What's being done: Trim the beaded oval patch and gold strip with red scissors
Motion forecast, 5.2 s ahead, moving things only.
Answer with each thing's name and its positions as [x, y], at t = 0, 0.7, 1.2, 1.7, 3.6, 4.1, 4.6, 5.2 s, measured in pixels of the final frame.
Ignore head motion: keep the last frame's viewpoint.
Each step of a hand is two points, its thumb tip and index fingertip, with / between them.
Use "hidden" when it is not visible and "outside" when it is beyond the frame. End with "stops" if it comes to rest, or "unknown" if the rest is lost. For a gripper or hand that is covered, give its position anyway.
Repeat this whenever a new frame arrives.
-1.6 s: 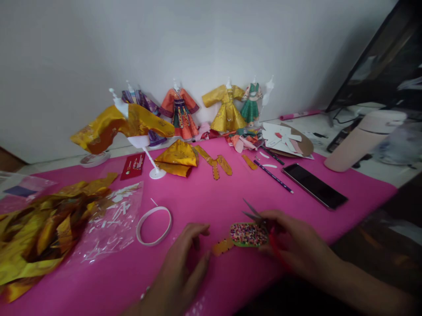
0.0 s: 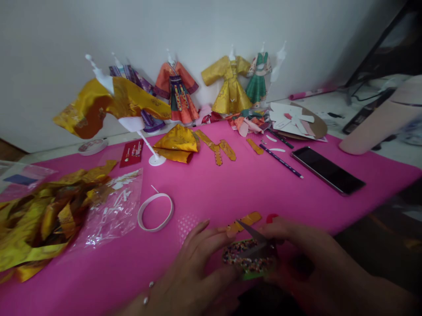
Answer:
red-handled scissors: [267, 245] [268, 245] [267, 243] [263, 250] [288, 223] [286, 217] [282, 252] [274, 273]
green oval tray of colorful beads: [249, 259] [249, 259] [249, 258] [246, 266] [227, 245] [214, 226] [225, 240] [236, 258]
left hand: [229, 283]/[245, 269] [230, 278]/[243, 268] [231, 284]/[241, 268] [214, 268]/[230, 266] [220, 255]/[216, 231] [205, 232]/[204, 219] [214, 252]/[217, 229] [235, 272]/[229, 243]
right hand: [271, 259]/[253, 241] [277, 260]/[258, 241] [274, 260]/[256, 240] [272, 263]/[252, 247] [274, 244]/[270, 222] [289, 230]/[272, 209] [306, 258]/[272, 243] [300, 271]/[262, 256]

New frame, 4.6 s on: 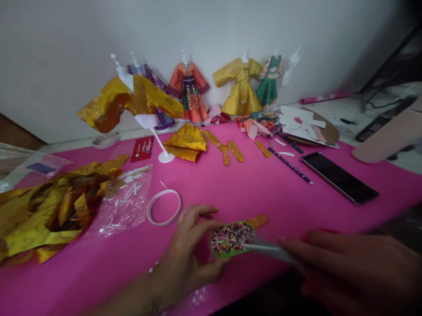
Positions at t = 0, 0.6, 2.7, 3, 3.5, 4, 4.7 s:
red-handled scissors: [290, 255] [281, 275] [278, 272] [276, 267] [278, 265] [277, 264] [278, 273]
green oval tray of colorful beads: [232, 239] [243, 257] [245, 258] [244, 257] [242, 255] [240, 251] [243, 254]
left hand: [220, 250]/[225, 228] [241, 271]/[237, 241] [239, 276]/[239, 241] [239, 274]/[237, 242] [236, 271]/[236, 241] [230, 265]/[231, 237] [238, 272]/[234, 242]
right hand: [315, 263]/[280, 246] [308, 275]/[268, 258] [304, 273]/[269, 263] [308, 265]/[270, 256] [309, 267]/[269, 255] [308, 271]/[269, 257] [304, 273]/[268, 261]

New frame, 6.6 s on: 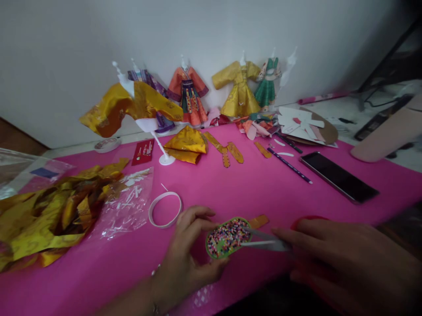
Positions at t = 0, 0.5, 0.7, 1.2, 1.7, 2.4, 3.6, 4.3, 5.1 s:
red-handled scissors: [285, 245] [285, 235] [286, 235] [287, 233] [285, 261] [279, 270] [278, 266] [282, 250] [284, 239]
green oval tray of colorful beads: [228, 239] [227, 238] [227, 240] [224, 236] [235, 243] [239, 246] [238, 244] [217, 215] [219, 212]
left hand: [224, 251]/[219, 230] [224, 248]/[218, 229] [225, 250]/[219, 230] [222, 244]/[215, 228] [227, 254]/[223, 235] [237, 263]/[227, 240] [231, 258]/[226, 239] [213, 221]/[212, 211] [216, 235]/[223, 216]
right hand: [304, 260]/[269, 235] [300, 256]/[272, 224] [297, 256]/[274, 232] [292, 256]/[276, 245] [305, 271]/[272, 254] [304, 274]/[267, 260] [303, 269]/[267, 258] unknown

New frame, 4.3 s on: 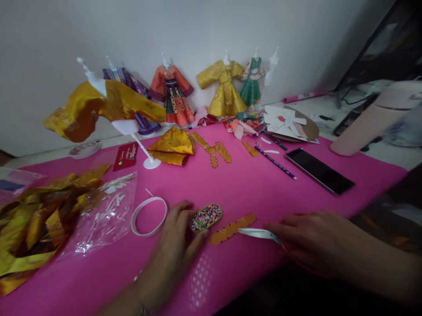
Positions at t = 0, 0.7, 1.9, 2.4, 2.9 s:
red-handled scissors: [269, 249] [273, 237] stops
left hand: [202, 225]/[200, 215] [204, 240]/[210, 220] [222, 281]/[234, 263] stops

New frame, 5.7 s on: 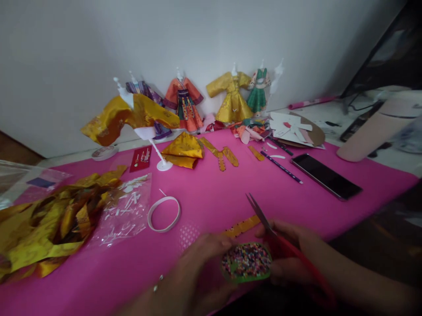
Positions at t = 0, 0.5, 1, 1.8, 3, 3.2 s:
left hand: [239, 293]/[230, 245] [236, 296]/[232, 253] [236, 291]/[230, 271] stops
right hand: [258, 278]/[249, 245] [263, 284]/[249, 249] [257, 287]/[244, 254] [261, 288]/[249, 252] [265, 292]/[248, 251] unknown

